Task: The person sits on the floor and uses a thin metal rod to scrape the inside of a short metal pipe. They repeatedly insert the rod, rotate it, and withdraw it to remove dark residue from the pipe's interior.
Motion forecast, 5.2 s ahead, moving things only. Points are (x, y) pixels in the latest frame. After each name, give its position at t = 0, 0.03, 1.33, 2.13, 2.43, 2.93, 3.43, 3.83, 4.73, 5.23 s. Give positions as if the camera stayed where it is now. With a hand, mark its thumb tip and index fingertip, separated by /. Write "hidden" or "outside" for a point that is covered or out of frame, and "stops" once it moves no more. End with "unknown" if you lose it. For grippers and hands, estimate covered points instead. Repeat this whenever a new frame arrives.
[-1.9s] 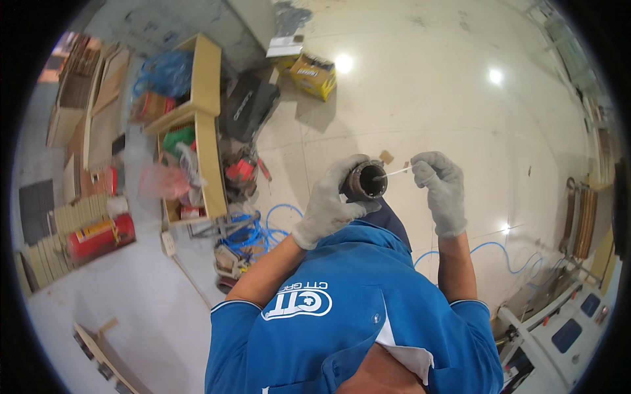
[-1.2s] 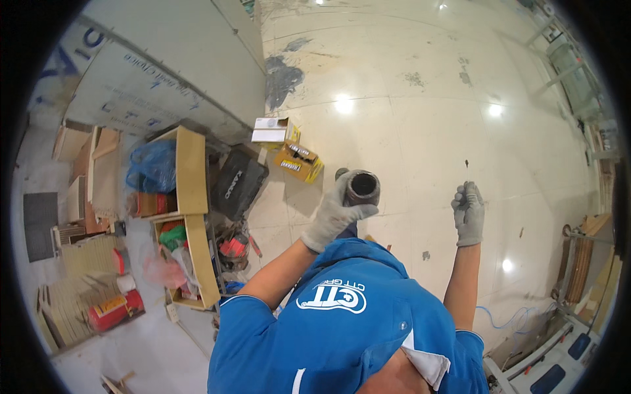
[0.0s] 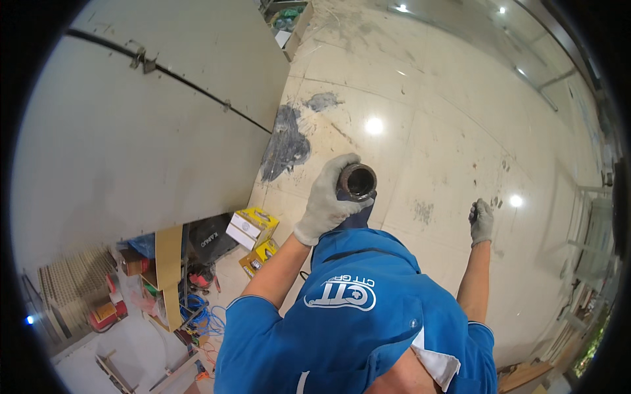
short dark pipe-like jar: (358, 182) (356, 168) outside outside outside outside outside outside outside (306, 1)
small pale stick with dark tip: (475, 194) (474, 190) (444, 31) hidden hidden (439, 17) outside outside (326, 12) hidden
left hand: (369, 212)/(355, 166) (368, 194)/(352, 148) outside outside outside outside outside outside outside outside/(299, 5)
right hand: (480, 205)/(477, 210) (479, 198)/(477, 202) (446, 14)/(447, 20) (442, 4)/(443, 6) outside/(441, 2) (440, 5)/(441, 6) outside outside (309, 8)/(304, 8) (285, 35)/(274, 37)

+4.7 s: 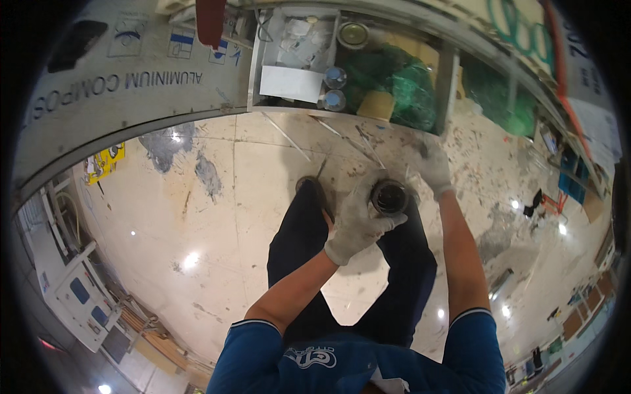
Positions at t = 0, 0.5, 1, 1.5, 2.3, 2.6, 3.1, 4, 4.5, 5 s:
short dark pipe-like jar: (389, 197) (359, 180) (347, 161) (373, 155) (380, 166) (379, 165) (359, 141) (395, 150) stops
clear plastic bottle: (334, 80) (334, 79) (399, 66) (407, 84) (407, 81) (408, 80) (422, 142) (454, 165) (456, 164) (470, 169)
blue bottle cap: (334, 74) (332, 73) (430, 36) (429, 45) (433, 42) (429, 42) (425, 126) (466, 169) (465, 169) (480, 176)
left hand: (400, 222)/(383, 177) (376, 210)/(356, 155) (363, 186)/(345, 137) (387, 179)/(374, 133) (388, 187)/(382, 146) (387, 184)/(379, 143) (374, 162)/(359, 116) (396, 160)/(391, 137) (427, 177)/(431, 148) (446, 166)/(452, 147)
right hand: (406, 150)/(414, 135) (337, 85)/(339, 59) (421, 46)/(404, 31) (408, 60)/(399, 39) (402, 44)/(399, 37) (396, 49)/(405, 33) (399, 120)/(414, 84) (443, 154)/(462, 152) (452, 166)/(465, 160) (456, 173)/(460, 162)

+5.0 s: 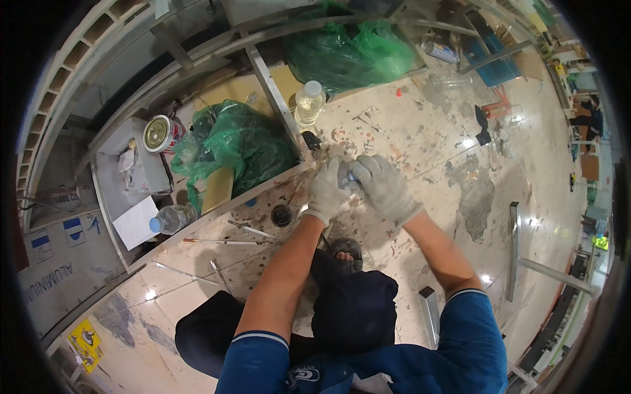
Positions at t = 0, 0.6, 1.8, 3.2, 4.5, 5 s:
short dark pipe-like jar: (282, 215) (282, 215) (284, 213) (328, 201) (302, 203) (291, 215)
clear plastic bottle: (344, 175) (347, 174) (346, 166) (371, 196) (350, 152) (348, 156)
blue bottle cap: (352, 175) hidden hidden hidden (350, 190) (356, 186)
left hand: (352, 184)/(341, 157) (356, 184)/(342, 158) (295, 222)/(271, 203) (338, 210)/(320, 184) (317, 208)/(293, 189) (304, 217)/(281, 205)
right hand: (360, 186)/(352, 169) (354, 183)/(354, 163) (325, 184)/(341, 156) (380, 207)/(371, 181) (332, 166)/(343, 145) (355, 191)/(352, 174)

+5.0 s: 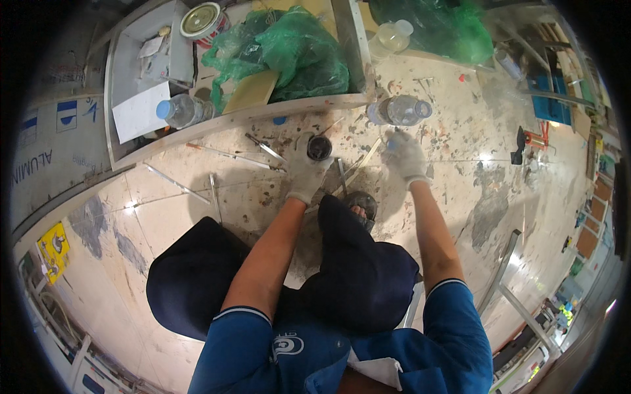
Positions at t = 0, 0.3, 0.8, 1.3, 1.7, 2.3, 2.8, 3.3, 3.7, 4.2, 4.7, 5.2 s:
short dark pipe-like jar: (318, 148) (324, 149) (408, 147) (418, 144) (418, 142) (269, 137) (91, 203) (97, 196) (111, 184) (122, 172) (169, 152) (200, 133)
clear plastic bottle: (399, 110) (399, 110) (402, 113) (402, 112) (407, 111) (419, 114) (181, 62) (185, 75) stops
blue bottle cap: (391, 145) (400, 136) (422, 113) (426, 110) (427, 107) (462, 102) (173, 44) (163, 69) stops
long thin flat metal rod: (269, 151) (269, 151) (269, 151) (269, 151) (269, 151) (269, 151) (269, 151) (269, 151) (275, 160) (380, 133) (429, 106) (435, 89)
left hand: (331, 156)/(311, 135) (337, 160)/(321, 135) (402, 164)/(416, 127) (408, 155)/(425, 126) (411, 153)/(422, 127) (292, 160)/(247, 107) (116, 209)/(82, 184) (128, 209)/(79, 177) (147, 202)/(95, 161) (157, 189)/(109, 145) (202, 177)/(157, 120) (238, 164)/(186, 96)
right hand: (388, 150)/(392, 132) (425, 133)/(432, 119) (430, 120)/(423, 103) (430, 117)/(428, 98) (427, 111)/(432, 97) (441, 106)/(455, 82) (172, 58)/(178, 27) (259, 138)/(262, 124) (295, 165)/(300, 162) (370, 125)/(362, 119) (436, 97)/(422, 95) (449, 84)/(430, 79)

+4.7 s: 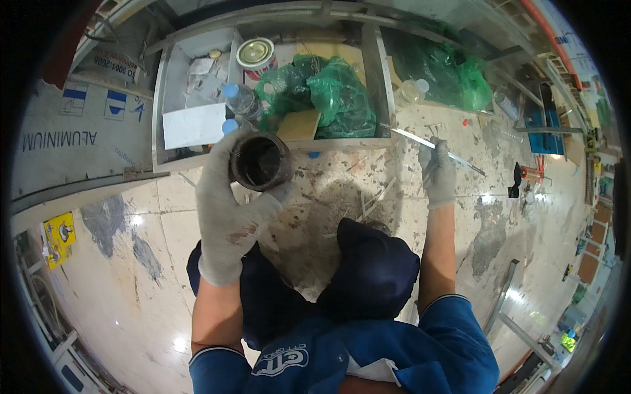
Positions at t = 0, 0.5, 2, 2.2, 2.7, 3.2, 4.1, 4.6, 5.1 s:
short dark pipe-like jar: (260, 161) (292, 152) (324, 142) (329, 145) (329, 145) (330, 143) (334, 143) stops
long thin flat metal rod: (438, 150) (443, 136) (442, 195) (436, 177) (435, 182) (435, 162) (439, 145) (442, 151) (442, 145)
left hand: (285, 185)/(254, 134) (317, 179)/(285, 122) (331, 164)/(312, 115) (332, 165)/(316, 115) (333, 163)/(319, 116) (336, 162)/(321, 116) (340, 161)/(326, 116) stops
right hand: (443, 142)/(432, 140) (453, 132)/(439, 128) (378, 192)/(370, 177) (380, 175)/(372, 161) (381, 180)/(376, 171) (373, 167)/(363, 159) (375, 156)/(364, 156) (373, 158)/(366, 157) (376, 153)/(365, 156)

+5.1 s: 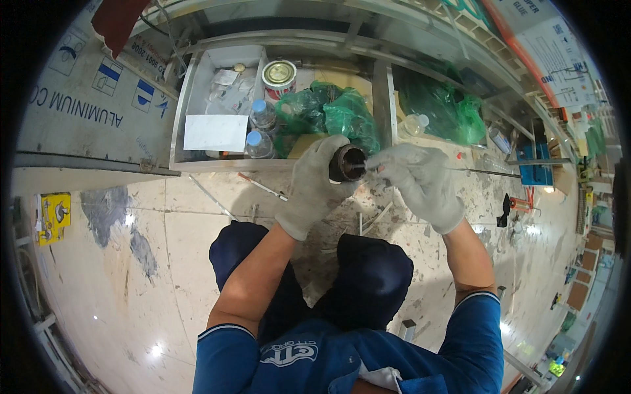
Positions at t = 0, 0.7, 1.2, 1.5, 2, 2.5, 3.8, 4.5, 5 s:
long thin flat metal rod: (437, 168) (433, 182) (434, 183) (437, 164) (435, 170) (436, 172) (436, 152) (438, 153) (440, 184)
right hand: (385, 172)/(375, 174) (383, 175)/(376, 173) (385, 175)/(380, 171) (386, 160)/(375, 156) (385, 163)/(378, 161) (391, 168)/(379, 165) (390, 164)/(381, 162) (394, 157)/(382, 160) (378, 192)/(370, 184)

